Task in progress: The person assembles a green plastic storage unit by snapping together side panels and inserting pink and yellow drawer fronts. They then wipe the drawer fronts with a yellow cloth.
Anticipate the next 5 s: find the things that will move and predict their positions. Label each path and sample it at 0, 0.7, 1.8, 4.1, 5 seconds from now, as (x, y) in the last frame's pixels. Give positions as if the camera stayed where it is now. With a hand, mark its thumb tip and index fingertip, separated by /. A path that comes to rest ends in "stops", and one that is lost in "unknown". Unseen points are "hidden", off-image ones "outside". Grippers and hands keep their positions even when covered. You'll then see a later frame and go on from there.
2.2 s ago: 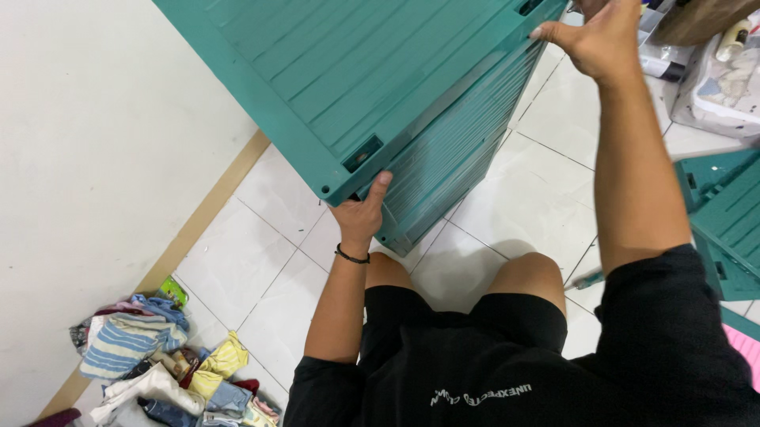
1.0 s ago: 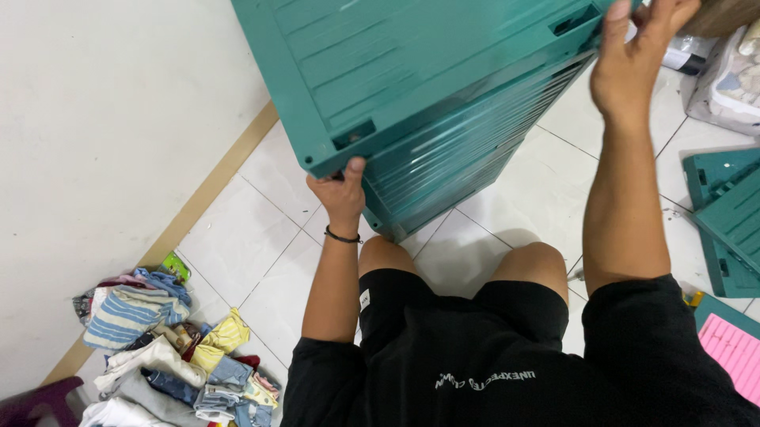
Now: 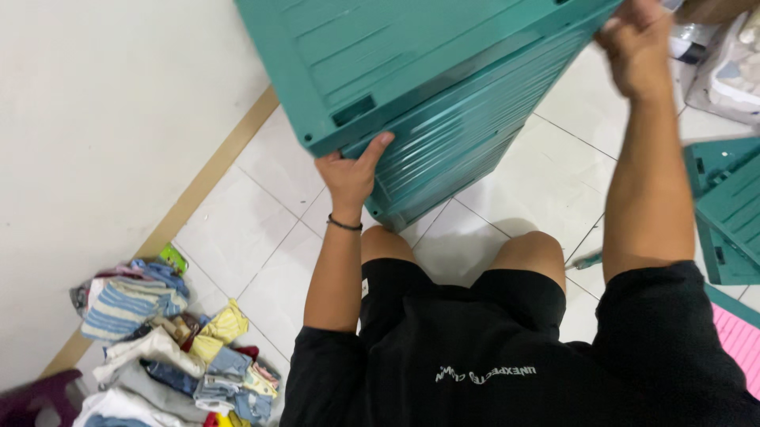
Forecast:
green ribbed top panel: (392, 47) (344, 7) (431, 44) (407, 32) (416, 50)
green plastic storage unit body: (451, 154) (447, 144) (418, 178) (419, 172) (419, 172)
left hand: (387, 136)/(366, 124) (411, 165)/(317, 176) (242, 63)/(257, 57) (213, 81)/(237, 74) (224, 116)/(245, 101)
right hand: (613, 22)/(613, 5) (589, 10)/outside (577, 154)/(578, 102) unknown

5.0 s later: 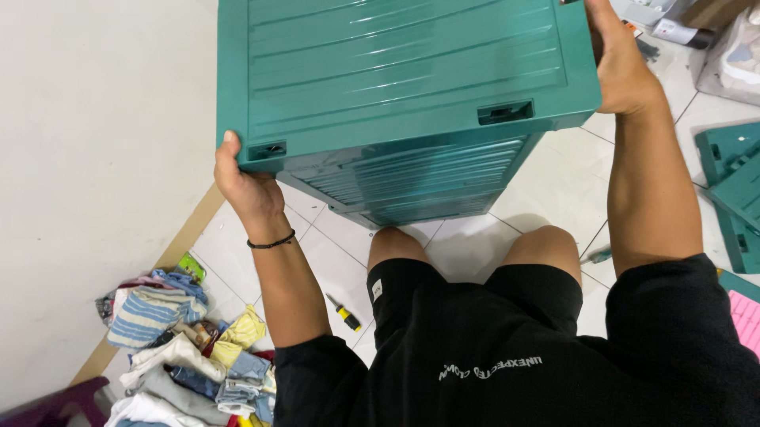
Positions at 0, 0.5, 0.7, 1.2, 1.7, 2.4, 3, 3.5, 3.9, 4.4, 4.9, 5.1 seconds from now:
green ribbed top panel: (404, 65) (396, 66) (400, 74) (403, 73) (368, 82) (268, 143) (268, 145) (393, 88) (370, 77) (388, 38) (349, 14) (323, 36)
green plastic storage unit body: (416, 184) (416, 184) (416, 184) (416, 184) (396, 183) (350, 221) (331, 232) (328, 210) (328, 210) (473, 186) (486, 98) (478, 90)
left hand: (227, 135)/(247, 120) (224, 123)/(248, 121) (225, 124)/(250, 119) (230, 127)/(252, 130) (311, 162)/(271, 125) (329, 149)/(302, 116) (323, 151)/(311, 123) (308, 168)/(227, 180) (500, 147)/(505, 83) (498, 127)/(504, 74) (467, 75)/(443, 4) (441, 59)/outside
right hand: (545, 105)/outside (556, 126)/(538, 6) (563, 120)/(535, 11) (551, 100)/(542, 5) (473, 123)/(444, 83) (331, 153)/(292, 138) (329, 157)/(288, 138) (497, 104)/(490, 58) (525, 143)/(534, 71) (522, 140)/(557, 65) (433, 209)/(451, 127) (451, 151)/(457, 88)

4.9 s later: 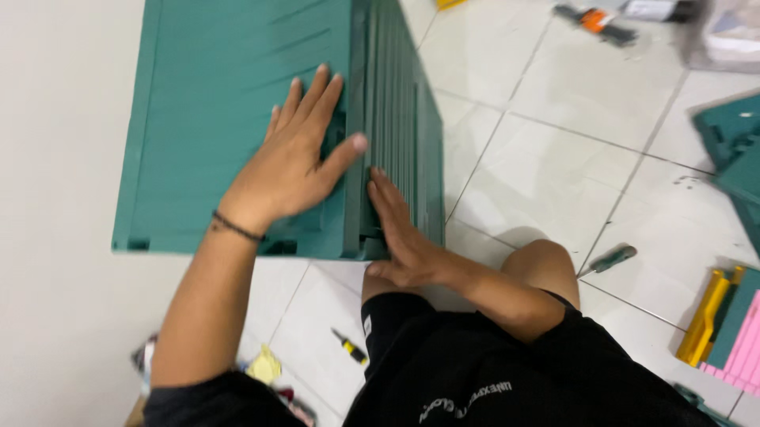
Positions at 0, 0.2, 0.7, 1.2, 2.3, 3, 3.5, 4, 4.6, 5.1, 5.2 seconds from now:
green ribbed top panel: (237, 113) (221, 134) (209, 163) (226, 184) (308, 162) (256, 163) (227, 148) (216, 154) (217, 169) (224, 172) (224, 172)
green plastic storage unit body: (410, 142) (399, 137) (395, 217) (381, 153) (380, 235) stops
left hand: (364, 143)/(335, 76) (340, 130)/(329, 72) (342, 135)/(331, 80) (354, 267)/(337, 170) (324, 231)/(297, 203) (341, 234)/(317, 183) (355, 250)/(344, 142) (377, 197)/(337, 98) (368, 162)/(345, 99) (367, 250)/(355, 133) (353, 242)/(363, 138)
right hand: (369, 265)/(374, 181) (378, 205)/(375, 143) (370, 149)/(364, 110) (348, 255)/(362, 169) (373, 217)/(389, 153) (366, 213)/(369, 151) (391, 201)/(378, 105) (371, 166)/(365, 108) (389, 251)/(373, 150) (352, 232)/(374, 164) (354, 238)/(372, 165)

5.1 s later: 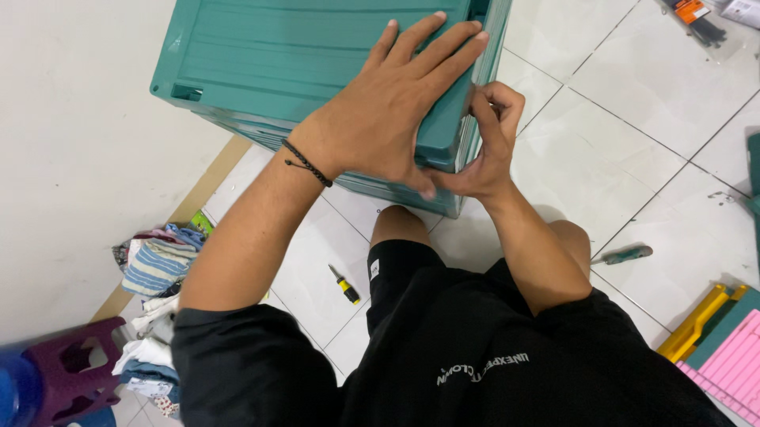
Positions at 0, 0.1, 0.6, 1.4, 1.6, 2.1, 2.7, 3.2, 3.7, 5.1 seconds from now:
green ribbed top panel: (315, 53) (311, 56) (350, 63) (409, 74) (372, 48) (334, 32) (321, 34) (314, 35) (315, 49) (392, 115)
left hand: (437, 185)/(477, 42) (421, 175)/(481, 52) (383, 166)/(406, 82) (408, 159)/(401, 91) (432, 160)/(416, 84) (497, 135)/(466, 1) (451, 131)/(455, 65) (470, 104)/(469, 45) (470, 87)/(481, 24) (402, 154)/(416, 48)
right hand: (417, 166)/(469, 93) (419, 172)/(466, 94) (432, 164)/(486, 90) (452, 160)/(490, 85) (452, 157)/(504, 72) (482, 87)/(496, 32) (468, 83)/(471, 38) (472, 82)/(484, 18) (460, 88)/(475, 37) (447, 118)/(453, 62)

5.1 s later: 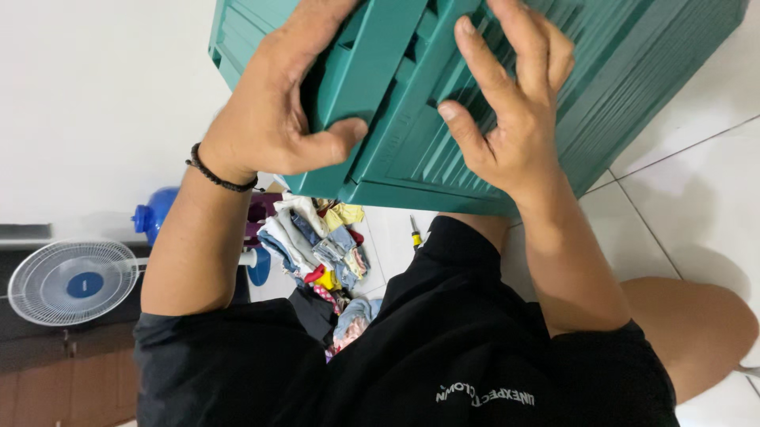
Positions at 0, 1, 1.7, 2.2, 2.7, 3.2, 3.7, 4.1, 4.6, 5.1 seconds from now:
green ribbed top panel: (327, 83) outside outside outside outside outside outside outside outside outside
left hand: (350, 129)/(356, 3) (410, 109)/outside (401, 156)/(394, 115) (449, 171)/(344, 125) (472, 133)/(354, 90) (456, 127)/(354, 98) (475, 97)/(461, 52) (471, 83)/(467, 44) (465, 88)/(463, 50) outside
right hand: (435, 99)/(457, 25) (489, 44)/outside (500, 64)/(471, 13) (523, 91)/(515, 31) (585, 82)/(587, 41) (574, 46)/(544, 38) (553, 57)/(554, 30) (545, 56)/(545, 36) outside outside

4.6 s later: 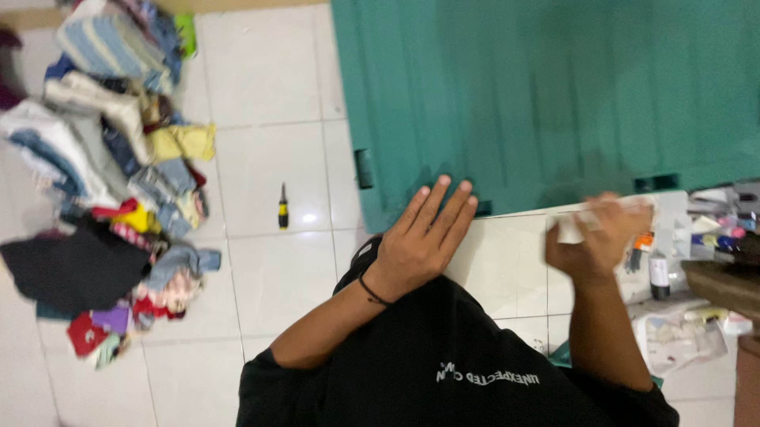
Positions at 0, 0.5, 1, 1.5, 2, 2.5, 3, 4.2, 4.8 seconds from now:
green ribbed top panel: (552, 77) (528, 95) (521, 90) (522, 80) (489, 60) (422, 58) (415, 70) (423, 48) (396, 36)
left hand: (461, 221)/(473, 196) (603, 200)/(620, 177) (592, 199)/(625, 166) (595, 201)/(629, 172) (503, 208)/(540, 188) (467, 276)/(519, 209) (501, 225)/(536, 186) (454, 256)/(502, 208) (382, 239)/(409, 210)
right hand: (569, 207)/(586, 195) (625, 206)/(653, 194) (641, 197)/(680, 177) (735, 202)/outside (644, 231)/(647, 210) (496, 240)/(543, 206) (507, 194)/(533, 165) (607, 79)/(638, 29) (585, 107)/(648, 19)

